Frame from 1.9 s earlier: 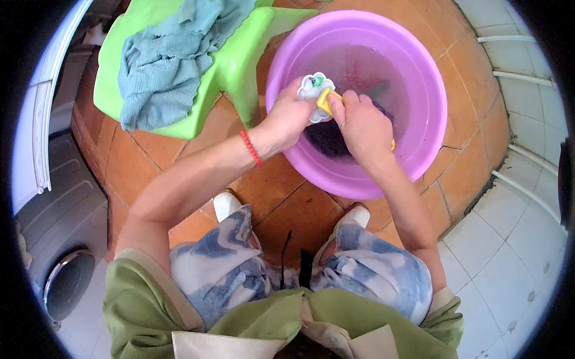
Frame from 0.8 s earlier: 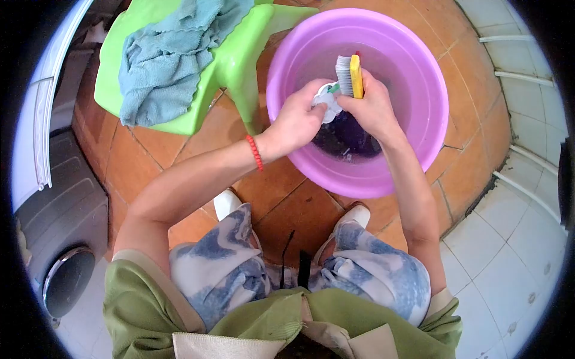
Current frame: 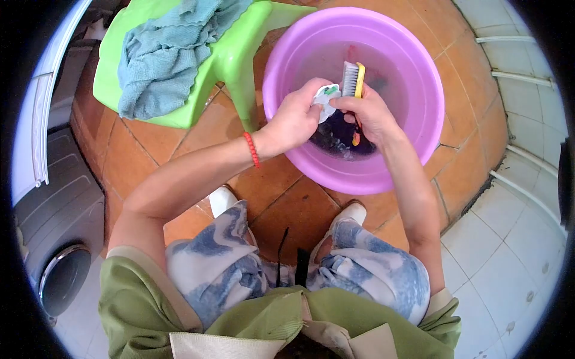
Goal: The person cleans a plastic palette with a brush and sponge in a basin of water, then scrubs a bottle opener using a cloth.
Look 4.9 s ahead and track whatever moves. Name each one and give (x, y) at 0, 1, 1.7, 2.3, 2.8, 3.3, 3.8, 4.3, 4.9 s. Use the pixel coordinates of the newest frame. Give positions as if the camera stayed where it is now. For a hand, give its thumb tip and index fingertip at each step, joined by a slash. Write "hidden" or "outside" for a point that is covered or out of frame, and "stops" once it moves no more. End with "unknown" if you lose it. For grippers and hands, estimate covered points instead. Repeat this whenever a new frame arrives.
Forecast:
white flower-shaped palette: (326, 101) (318, 95) (316, 93) (317, 93) (316, 92) (319, 93) (325, 99) (314, 89) (322, 85)
yellow scrub brush: (355, 95) (359, 82) (339, 89) (336, 89) (355, 87) (338, 93) (354, 71) (328, 98) (341, 76)
left hand: (319, 107)/(331, 87) (320, 100)/(320, 82) (322, 97)/(325, 81) (318, 96)/(322, 81) (320, 94)/(322, 79) (324, 97)/(327, 80) (327, 101)/(332, 83) (315, 74)/(328, 78) (312, 68)/(329, 70)
right hand: (333, 101)/(338, 91) (353, 83)/(366, 65) (336, 98)/(346, 71) (335, 99)/(346, 75) (350, 90)/(358, 64) (337, 102)/(346, 78) (353, 77)/(366, 59) (326, 109)/(334, 76) (336, 88)/(353, 63)

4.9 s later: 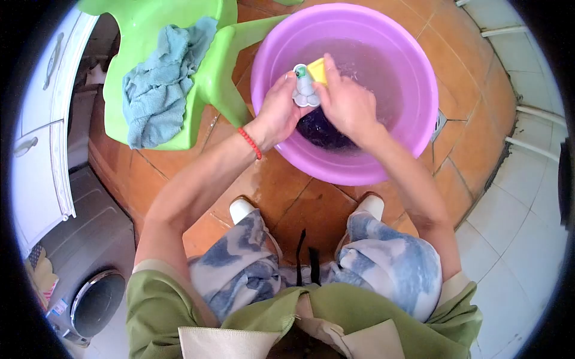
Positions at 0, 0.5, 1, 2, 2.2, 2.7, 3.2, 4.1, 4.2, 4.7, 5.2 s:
white flower-shaped palette: (305, 87) (305, 83) (302, 89) (305, 85) (306, 89) (301, 89) (305, 89) (312, 94) (307, 91) (299, 97) (307, 89)
yellow scrub brush: (320, 74) (366, 55) (320, 80) (301, 97) (324, 74) (342, 75) (352, 76) (337, 74) (353, 69) (305, 82) (319, 65)
left hand: (291, 74)/(309, 72) (287, 68)/(308, 67) (289, 67)/(311, 66) (289, 67)/(312, 71) (290, 67)/(313, 70) (289, 67)/(317, 71) (291, 64)/(318, 68) (300, 68)/(323, 72) (296, 67)/(324, 72) (293, 70)/(318, 71) (295, 63)/(319, 68)
right hand: (317, 87)/(329, 59) (363, 61)/(375, 46) (318, 88)/(335, 55) (303, 106)/(318, 72) (321, 86)/(339, 60) (339, 77)/(348, 56) (339, 73)/(355, 61) (321, 79)/(331, 66) (340, 73)/(357, 58) (305, 90)/(314, 65) (321, 69)/(331, 56)

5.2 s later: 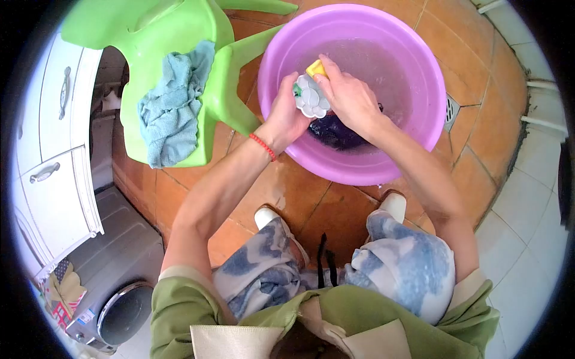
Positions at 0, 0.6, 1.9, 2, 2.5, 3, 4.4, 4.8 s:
yellow scrub brush: (318, 71) (354, 85) (303, 86) (308, 82) (296, 92) (327, 61) (315, 81) (369, 64)
left hand: (295, 72)/(319, 73) (295, 80)/(325, 78) (297, 84)/(321, 78) (297, 84)/(318, 79) (297, 82)/(318, 75) (294, 78)/(321, 74) (294, 74)/(321, 67) (295, 70)/(325, 66)
right hand: (319, 74)/(329, 60) (346, 78)/(355, 63) (308, 97)/(314, 70) (310, 93)/(317, 66) (301, 104)/(306, 75) (328, 68)/(339, 46) (318, 93)/(315, 62) (362, 69)/(379, 50)

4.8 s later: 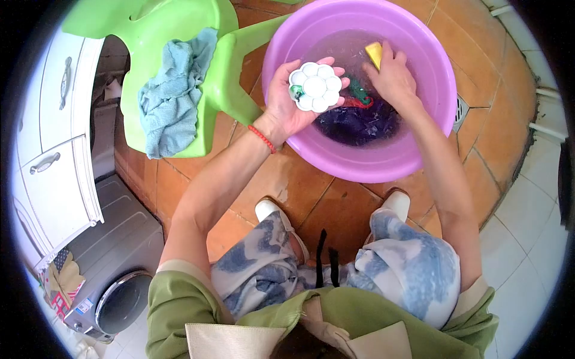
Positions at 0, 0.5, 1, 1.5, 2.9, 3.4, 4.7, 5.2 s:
white flower-shaped palette: (314, 87) (313, 87) (309, 87) (303, 84) (318, 107) (323, 110) (324, 93) (324, 92)
yellow scrub brush: (376, 58) (353, 58) (324, 64) (319, 60) (304, 73) (309, 74) (310, 126) (308, 127)
left hand: (299, 61)/(331, 58) (295, 60)/(325, 61) (298, 62)/(319, 62) (292, 62)/(316, 59) (304, 67)/(338, 73) (313, 70)/(345, 80) (309, 70)/(341, 88) (307, 69)/(339, 86)
right hand: (369, 63)/(387, 44) (334, 75)/(353, 29) (309, 100)/(332, 43) (305, 98)/(329, 43) (310, 91)/(309, 59) (316, 91)/(315, 68) (320, 132)/(310, 107) (321, 128)/(309, 106)

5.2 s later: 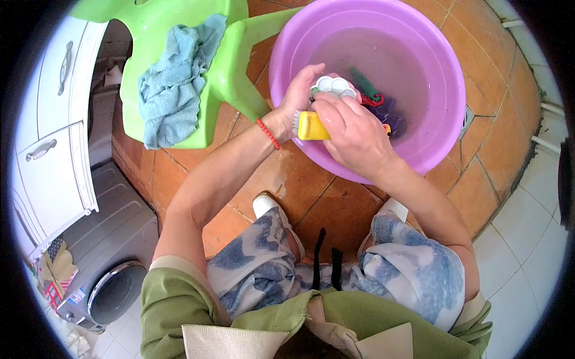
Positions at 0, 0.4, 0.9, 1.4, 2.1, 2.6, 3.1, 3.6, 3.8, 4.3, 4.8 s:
white flower-shaped palette: (334, 91) (334, 91) (334, 92) (331, 92) (329, 90) (330, 87) (332, 83) (339, 89) (342, 77) (345, 84) (326, 79)
yellow scrub brush: (317, 127) (316, 129) (317, 132) (311, 136) (313, 141) (386, 69) (323, 94) (406, 46) (390, 71) (397, 59) (402, 73)
left hand: (318, 65)/(350, 85) (320, 65)/(353, 87) (321, 65)/(353, 89) (320, 65)/(352, 82) (320, 64)/(346, 78) (316, 58)/(347, 67) (317, 61)/(351, 65) (329, 66)/(354, 77) (343, 79)/(350, 72) (351, 86)/(352, 80) (329, 75)/(333, 67)
right hand: (329, 128)/(320, 104) (325, 127)/(319, 106) (327, 127)/(320, 108) (317, 136)/(315, 113) (317, 141)/(316, 110) (376, 62)/(381, 49) (326, 112)/(318, 81) (396, 45)/(409, 33) (369, 68)/(371, 58) (389, 65)/(390, 44) (361, 79)/(363, 74)

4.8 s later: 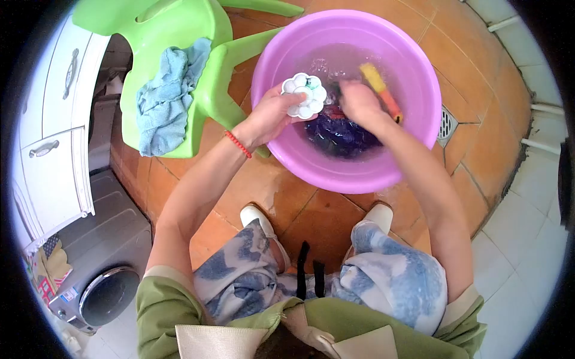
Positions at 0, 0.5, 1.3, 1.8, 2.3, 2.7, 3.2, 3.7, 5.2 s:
yellow scrub brush: (380, 90) (380, 90) (380, 90) (364, 77) (315, 79) (318, 83) (316, 94) (311, 80) (341, 79)
green-handled bottle opener: (340, 95) (332, 88) (338, 102) (340, 113) hidden hidden hidden hidden hidden
right hand: (342, 95)/(345, 90) (341, 91)/(345, 106) (340, 99)/(329, 88) (371, 87)/(372, 62) (321, 97)/(314, 67) (321, 102)/(322, 71) (318, 113)/(322, 83) (313, 97)/(320, 70) (328, 97)/(330, 76)

